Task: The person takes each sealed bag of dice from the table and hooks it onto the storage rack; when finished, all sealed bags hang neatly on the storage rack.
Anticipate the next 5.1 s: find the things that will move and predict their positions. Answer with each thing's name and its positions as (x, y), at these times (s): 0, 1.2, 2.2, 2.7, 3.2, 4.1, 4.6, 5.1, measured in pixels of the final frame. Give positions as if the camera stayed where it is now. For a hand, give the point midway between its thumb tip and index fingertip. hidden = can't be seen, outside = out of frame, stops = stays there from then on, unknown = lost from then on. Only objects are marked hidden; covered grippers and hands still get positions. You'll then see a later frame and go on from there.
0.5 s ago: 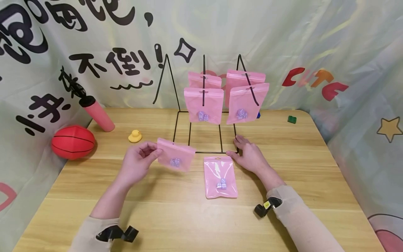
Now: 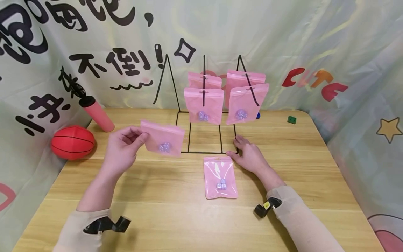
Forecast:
pink sealed bag of dice: (162, 139) (158, 118) (162, 102) (163, 94) stops
left hand: (150, 135) (147, 114) (152, 96) (155, 88) (154, 87) (148, 112) (170, 140) (193, 159)

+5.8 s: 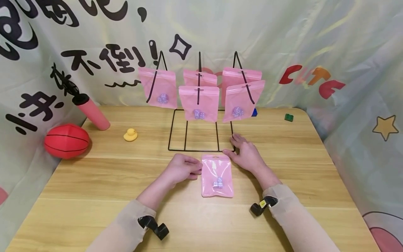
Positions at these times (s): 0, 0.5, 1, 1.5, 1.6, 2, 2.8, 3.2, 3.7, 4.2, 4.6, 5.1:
pink sealed bag of dice: (217, 176) (219, 175) (216, 174) (216, 175) (214, 175) (205, 168) (171, 138) (153, 125) (152, 120) (154, 115) (156, 109) (157, 104)
left hand: (204, 166) (212, 167) (209, 165) (211, 167) (209, 167) (199, 162) (159, 137) (141, 123) (140, 117) (142, 111) (145, 104) (147, 99)

